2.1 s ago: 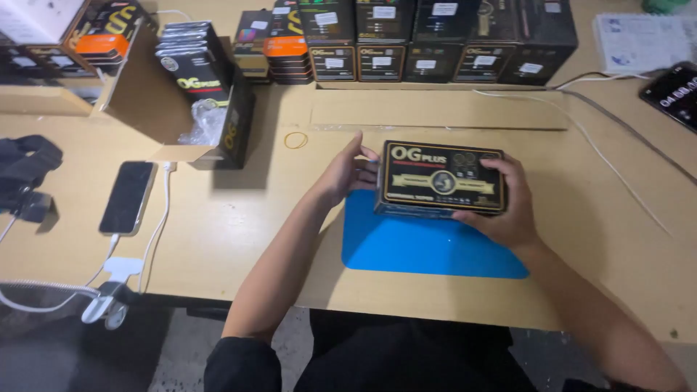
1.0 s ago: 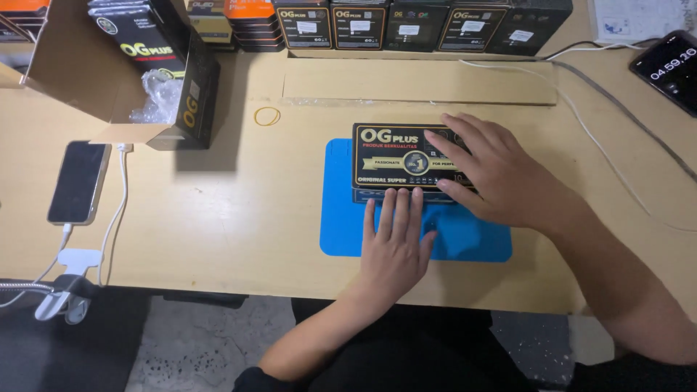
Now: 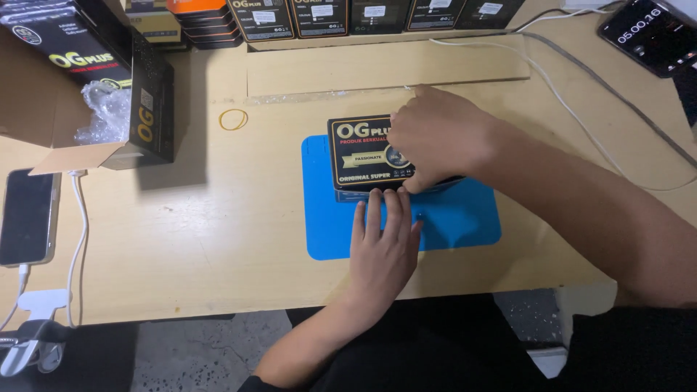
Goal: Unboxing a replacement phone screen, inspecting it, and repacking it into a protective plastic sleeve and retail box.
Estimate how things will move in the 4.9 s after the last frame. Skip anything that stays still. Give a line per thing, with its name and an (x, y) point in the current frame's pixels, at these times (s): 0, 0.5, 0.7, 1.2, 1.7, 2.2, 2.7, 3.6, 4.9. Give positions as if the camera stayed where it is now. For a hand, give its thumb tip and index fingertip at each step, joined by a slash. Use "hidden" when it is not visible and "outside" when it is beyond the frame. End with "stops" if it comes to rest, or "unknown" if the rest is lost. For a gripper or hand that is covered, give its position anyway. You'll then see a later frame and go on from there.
black OG Plus cardboard box: (392, 156) (404, 159) (404, 154) (404, 154) (402, 156) (394, 155) (397, 154) (414, 135) (419, 131)
stack of black OG Plus screen packs: hidden (408, 165) (408, 165) (408, 165) (408, 165) (408, 165) (384, 164) (435, 141) hidden
piece of bubble wrap: hidden hidden (389, 129) (389, 129) (389, 129) (389, 129) (368, 135) (433, 102) hidden
yellow rubber band: hidden (402, 163) (402, 163) (402, 163) (402, 163) (402, 163) (401, 159) (452, 144) hidden
left hand: (418, 225)/(403, 193) (422, 222)/(405, 192) (422, 223)/(405, 187) (390, 205)/(380, 166) (339, 173)/(305, 182) (336, 159)/(328, 171) (330, 125)/(334, 131) (302, 203)/(297, 148) (399, 214)/(342, 134)
right hand: (409, 185)/(415, 148) (413, 162)/(427, 134) (422, 83)/(456, 86) (394, 143)/(388, 80) (486, 132)/(443, 76) (444, 148)/(431, 103) (387, 189)/(383, 114) (412, 177)/(440, 84) (474, 145)/(416, 116)

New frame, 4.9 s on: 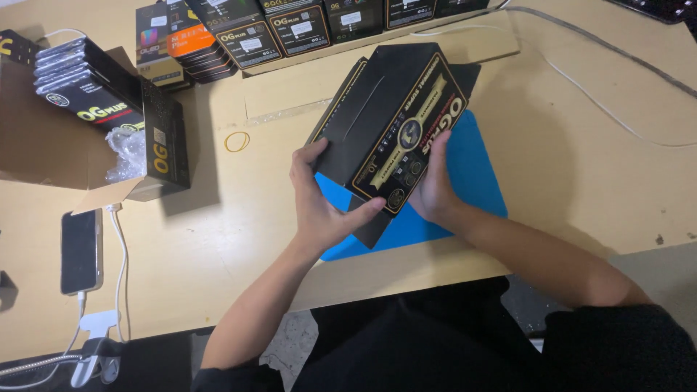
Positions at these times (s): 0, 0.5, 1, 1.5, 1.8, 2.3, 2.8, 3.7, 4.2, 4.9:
black OG Plus cardboard box: (390, 128) (353, 112) (281, 84) (331, 105) (289, 102) (270, 109) stops
stack of black OG Plus screen packs: hidden (408, 154) (438, 110) (483, 74) (499, 64) (424, 117) (367, 172) (375, 186) (379, 205) (378, 191)
black OG Plus screen pack with white label: hidden (411, 154) (468, 112) (507, 73) (518, 63) (430, 118) (364, 176) (371, 186) (375, 204) (376, 193)
piece of bubble wrap: hidden hidden (365, 88) (411, 46) (388, 59) stops
yellow rubber band: hidden hidden (432, 90) (479, 46) (501, 35) (417, 111) (365, 172) (394, 157) (424, 127) (430, 116)
left hand: (385, 211)/(322, 143) (329, 181)/(279, 140) (252, 156)/(305, 132) (347, 167)/(320, 118) (328, 145)/(315, 143) (358, 185)/(344, 142) (373, 185)/(375, 162) (383, 195)/(382, 176) (380, 215)/(385, 196) (386, 209)/(380, 169)
right hand: (452, 133)/(397, 113) (448, 132)/(400, 121) (479, 84)/(435, 74) (518, 54)/(477, 34) (537, 46)/(503, 18) (424, 108)/(421, 94) (393, 157)/(381, 113) (416, 140)/(417, 140) (428, 111)/(424, 116) (431, 110)/(420, 98)

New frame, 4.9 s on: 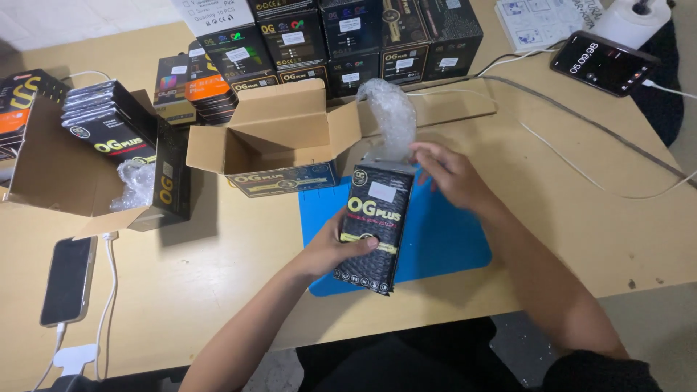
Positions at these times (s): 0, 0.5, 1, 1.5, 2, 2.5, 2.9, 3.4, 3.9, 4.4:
black OG Plus cardboard box: (279, 148) (279, 148) (276, 149) (165, 152) (159, 151) (154, 160) (148, 159) (157, 166) stops
stack of black OG Plus screen packs: (374, 226) (375, 209) (428, 153) (409, 164) (403, 173) (395, 180) (394, 183) (395, 183) (391, 181) (386, 191)
black OG Plus screen pack with white label: (371, 229) (375, 212) (435, 152) (412, 164) (404, 173) (395, 180) (394, 183) (395, 183) (391, 181) (386, 189)
left hand: (381, 243)/(375, 207) (348, 207)/(361, 193) (278, 192)/(277, 190) (237, 156)/(230, 151) (206, 151)/(192, 125) (212, 162)/(193, 142) (196, 155)/(186, 134) (247, 167)/(246, 167) (229, 150)/(229, 152) (258, 157)/(238, 148)
right hand: (421, 156)/(412, 146) (370, 209)/(363, 180) (440, 128)/(418, 131) (415, 148)/(406, 145) (405, 168)/(392, 161) (394, 177)/(387, 162) (387, 173)/(389, 171) (384, 172)/(386, 169) (381, 174)/(383, 170) (364, 179)/(374, 172)

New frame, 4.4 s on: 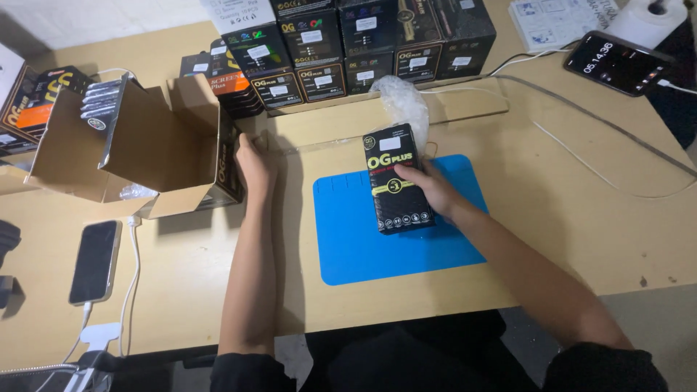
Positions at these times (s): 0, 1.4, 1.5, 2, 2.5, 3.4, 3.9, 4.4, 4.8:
yellow rubber band: (259, 143) (398, 186) (399, 188) (400, 198) (409, 192) hidden hidden hidden hidden
left hand: (274, 149)/(255, 139) (389, 186)/(396, 180) (388, 185)/(395, 181) (387, 184)/(394, 192) (409, 220)/(390, 213) (382, 164)/(383, 150) (350, 103)/(349, 95) (380, 96)/(380, 95) (369, 99)/(369, 105)
right hand: (377, 166)/(386, 162) (402, 185)/(404, 189) (409, 176)/(408, 187) (414, 207)/(406, 218) (402, 233)/(409, 171) (545, 86)/(594, 7) (626, 7)/outside (632, 13)/outside (631, 28)/outside

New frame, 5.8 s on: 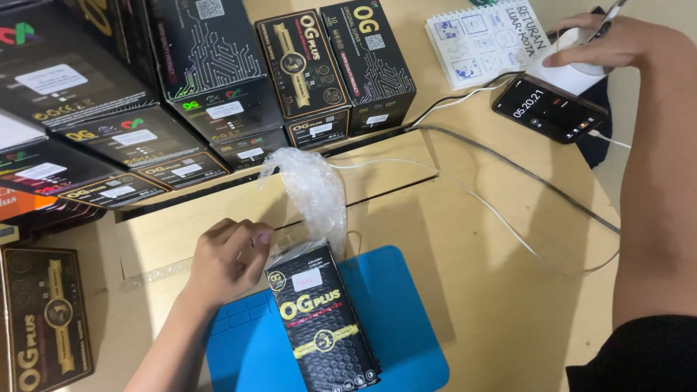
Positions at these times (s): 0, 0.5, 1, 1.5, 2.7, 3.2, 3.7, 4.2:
stack of black OG Plus screen packs: (323, 324) (323, 324) (323, 324) (323, 324) (323, 324) (323, 324) (323, 324) (312, 339)
white label roll with pen in its core: (573, 62) (577, 60) (577, 61) (584, 60) (595, 61) (588, 73) hidden hidden
left hand: (262, 236)/(268, 237) (260, 235)/(264, 238) (529, 106)/(573, 86) (534, 67)/(558, 55) (560, 67)/(539, 77) (547, 55)/(534, 50) unknown
right hand: (547, 64)/(553, 32) (549, 63)/(573, 27) (565, 72)/(587, 36) (571, 80)/(574, 34) (593, 96)/(608, 53) (602, 99)/(595, 61) (586, 198)/(569, 150) (310, 341)/(323, 266)

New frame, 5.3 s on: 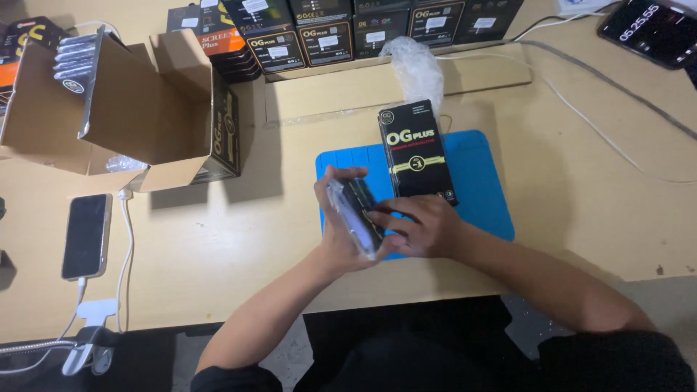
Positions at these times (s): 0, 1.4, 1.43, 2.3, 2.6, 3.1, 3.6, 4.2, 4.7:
black OG Plus screen pack with white label: (356, 216) (354, 187) (354, 188) (352, 186) (342, 185) (325, 180) (324, 181) (297, 161) (314, 176)
phone screen in clear plastic sleeve: hidden (424, 184) (424, 184) (438, 184) (439, 183) (447, 167) (456, 164) (525, 113) (510, 119)
left hand: (404, 248)/(330, 166) (385, 204)/(387, 158) (384, 204)/(386, 159) (382, 192)/(395, 163) (374, 197)/(384, 160) (357, 190)/(361, 152) (348, 187)/(357, 148) (333, 176)/(314, 118) (350, 204)/(336, 138)
right hand: (382, 243)/(376, 219) (437, 182)/(445, 194) (437, 182)/(444, 194) (430, 185)/(430, 187) (445, 181)/(445, 185) (496, 166)/(487, 182) (513, 161)/(511, 179) (613, 118)/(568, 110) (592, 113)/(537, 108)

